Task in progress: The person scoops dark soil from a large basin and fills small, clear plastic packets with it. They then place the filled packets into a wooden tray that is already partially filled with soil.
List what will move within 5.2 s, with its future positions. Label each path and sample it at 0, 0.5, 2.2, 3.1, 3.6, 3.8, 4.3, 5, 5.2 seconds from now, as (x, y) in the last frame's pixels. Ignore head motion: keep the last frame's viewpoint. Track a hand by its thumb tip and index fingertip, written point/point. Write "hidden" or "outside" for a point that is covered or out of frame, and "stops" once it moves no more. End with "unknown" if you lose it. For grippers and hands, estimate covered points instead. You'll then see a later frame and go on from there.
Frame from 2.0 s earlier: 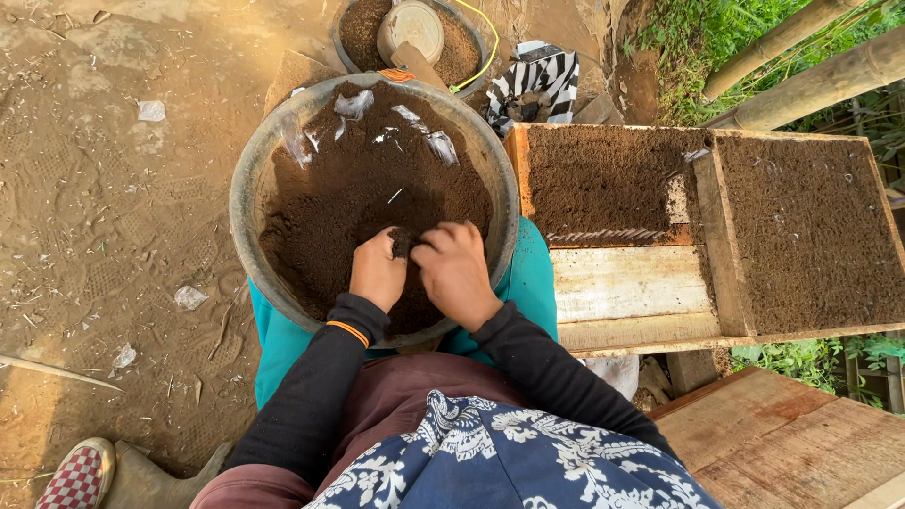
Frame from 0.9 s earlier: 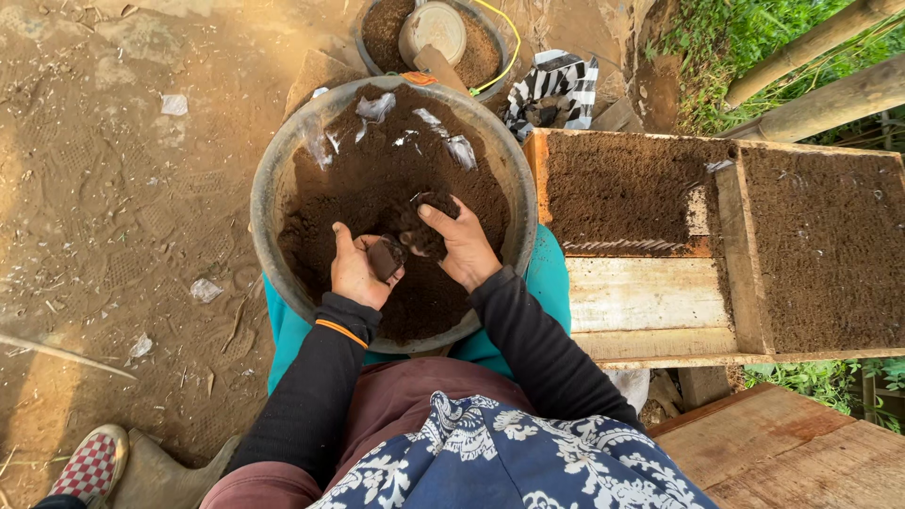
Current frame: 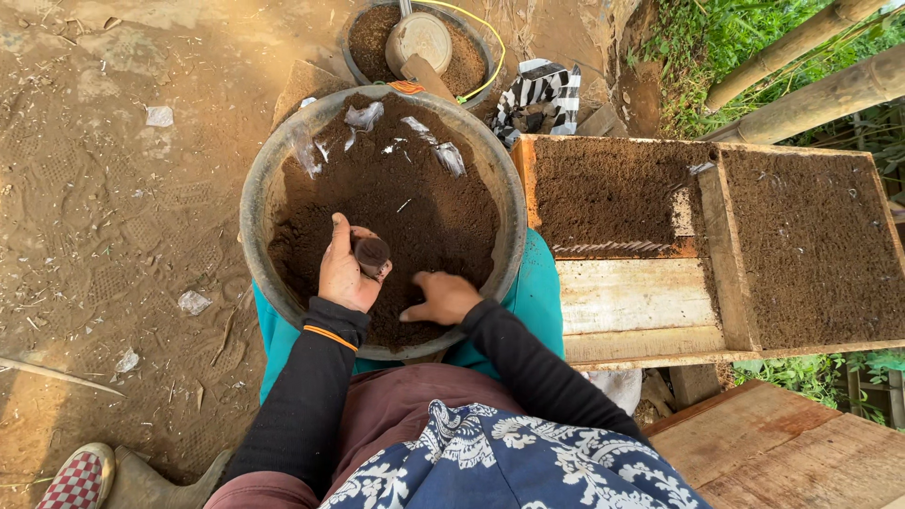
small clear plastic packet: (372, 256) (388, 246) (709, 164) hidden hidden hidden hidden hidden hidden
small clear plastic packet: hidden hidden hidden (452, 149) (421, 219) (422, 233) (400, 243) (374, 248) (359, 244)
left hand: (340, 219)/(360, 245) (346, 220)/(379, 227) (291, 224)/(283, 236) (335, 253)/(342, 260) (412, 237)/(419, 241) (412, 249)/(416, 249) (402, 246)/(405, 268) (356, 247)/(364, 240) (335, 244)/(337, 229)
right hand: (401, 323)/(417, 287) (405, 211)/(408, 194) (699, 165)/(702, 172) (468, 152)/(474, 164) (463, 218)/(445, 224) (435, 237)/(436, 246) (410, 262)/(412, 254) (393, 239)/(399, 224) (366, 290)/(357, 272)

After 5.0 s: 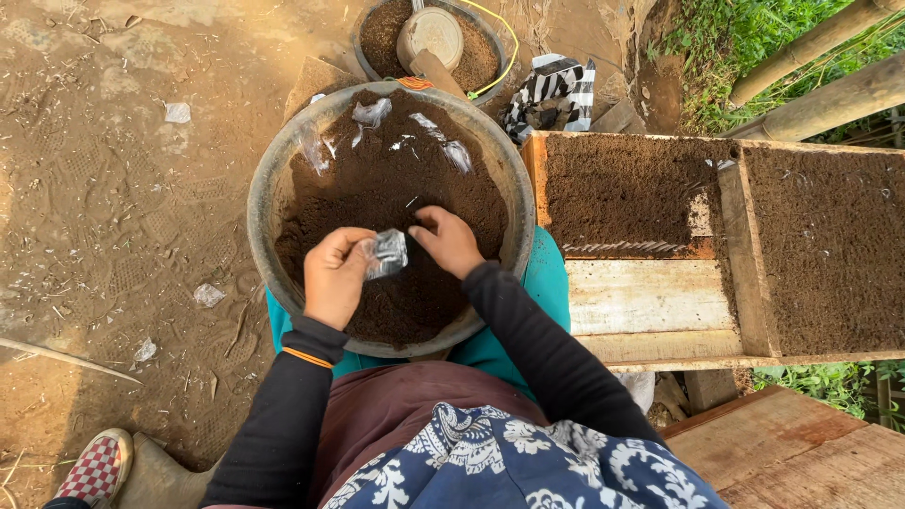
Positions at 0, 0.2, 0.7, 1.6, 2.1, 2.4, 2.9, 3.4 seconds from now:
small clear plastic packet: (385, 253) (370, 250) (407, 247) (423, 262) (380, 255) (389, 261) stops
left hand: (366, 252)/(375, 245) (345, 250)/(348, 235) (406, 261)/(406, 241) (421, 262)/(418, 266) (365, 220)/(390, 241) (345, 226)/(389, 246) (352, 224)/(374, 244) (355, 223)/(384, 248)
right hand: (404, 244)/(410, 228) (377, 294)/(368, 275) (426, 200)/(429, 184) (435, 286)/(431, 282) (441, 286)/(454, 269) (413, 275)/(417, 261) (416, 239)/(410, 216) (388, 312)/(384, 284)

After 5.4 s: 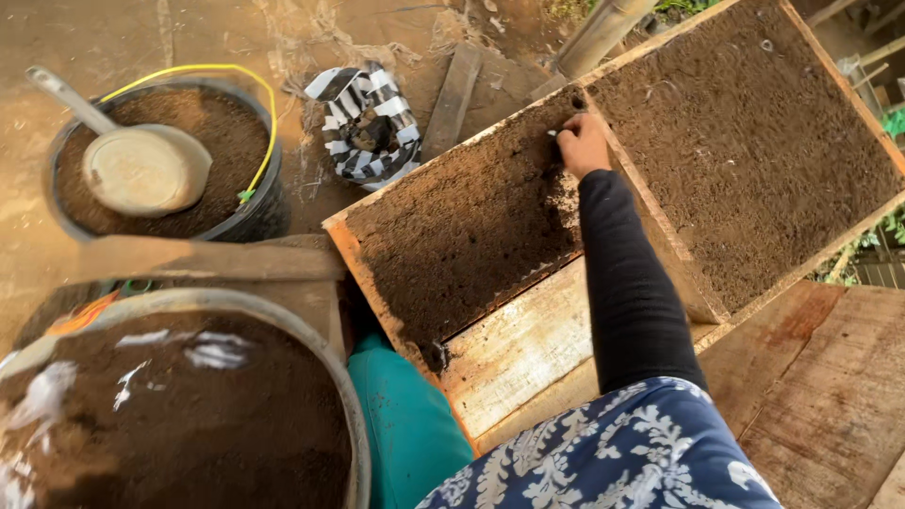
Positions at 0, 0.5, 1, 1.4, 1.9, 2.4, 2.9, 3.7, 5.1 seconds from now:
small clear plastic packet: hidden hidden (196, 376) outside outside outside outside outside outside
right hand: (563, 138)/(566, 130) (265, 326)/(258, 324) (220, 368)/(231, 371) outside outside outside outside outside outside

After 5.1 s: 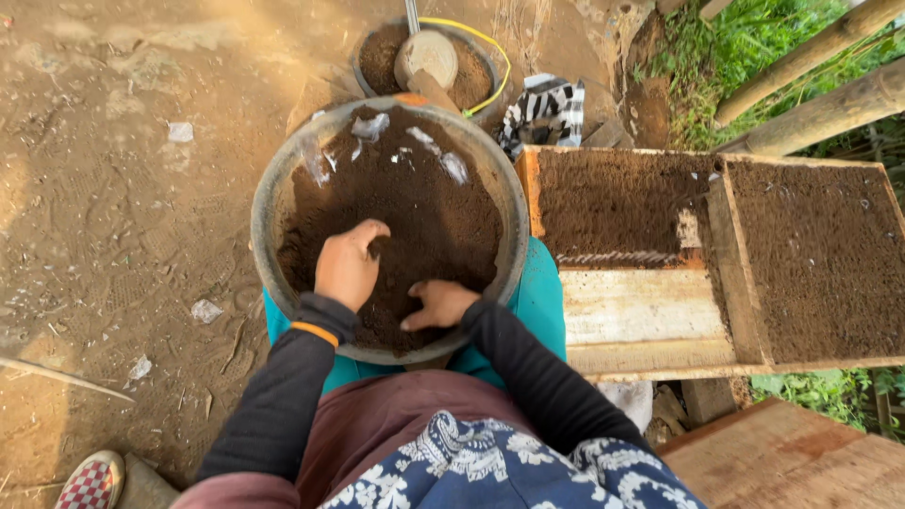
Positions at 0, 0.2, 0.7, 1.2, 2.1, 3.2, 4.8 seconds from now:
small clear plastic packet: (376, 247) (371, 249) (392, 245) (371, 264) (380, 257) (378, 254) (681, 198)
left hand: (375, 247)/(387, 247) (371, 249)/(385, 242) (391, 250)/(401, 253) (356, 233)/(377, 252) (351, 238)/(373, 247) (346, 229)/(376, 231) unknown
right hand: (403, 332)/(412, 301) (404, 304)/(402, 285) (415, 267)/(406, 271) (409, 261)/(408, 233) (412, 243)/(402, 227) (387, 244)/(400, 225) (670, 196)/(677, 199)

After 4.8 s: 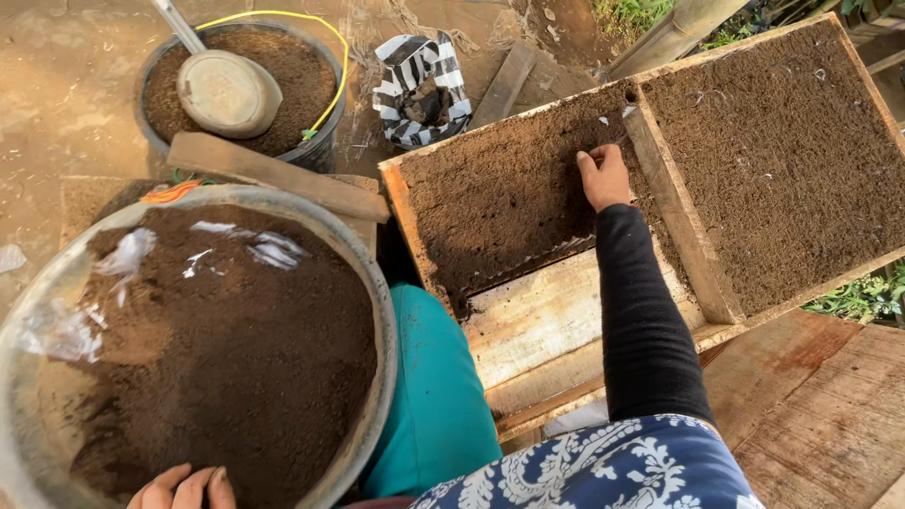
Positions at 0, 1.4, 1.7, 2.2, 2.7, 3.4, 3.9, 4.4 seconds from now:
small clear plastic packet: hidden (252, 416) (235, 425) (215, 451) (193, 447) (222, 416) (212, 426) (115, 416)
right hand: (584, 160)/(594, 159) (279, 417)/(284, 424) (255, 428)/(265, 430) (229, 486)/(224, 475) (240, 402)/(236, 374) (214, 394)/(222, 359) (186, 444)/(200, 398) (286, 467)/(303, 404)

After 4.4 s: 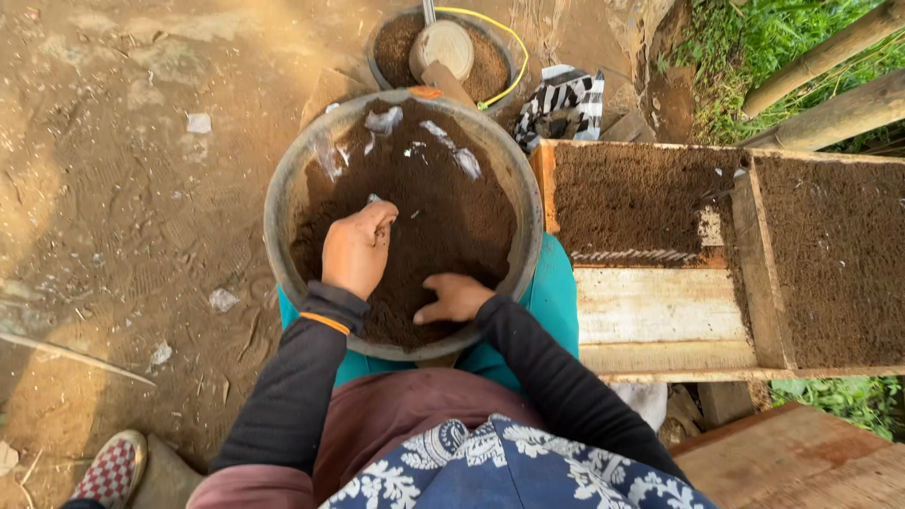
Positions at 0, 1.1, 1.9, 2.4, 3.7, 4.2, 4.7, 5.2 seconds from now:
small clear plastic packet: (376, 206) (416, 256) (386, 267) (396, 263) (401, 257) (440, 227) (723, 216) (713, 195)
left hand: (384, 230)/(396, 219) (411, 260)/(422, 250) (354, 231)/(390, 248) (357, 249)/(390, 252) (356, 226)/(390, 243) (374, 211)/(410, 221) (343, 218)/(345, 224) (319, 208)/(316, 213)
right hand: (417, 321)/(429, 290) (425, 288)/(427, 282) (408, 303)/(402, 287) (418, 220)/(424, 201) (423, 209)/(430, 199) (440, 242)/(448, 226) (709, 220)/(719, 219) (704, 193)/(705, 200)

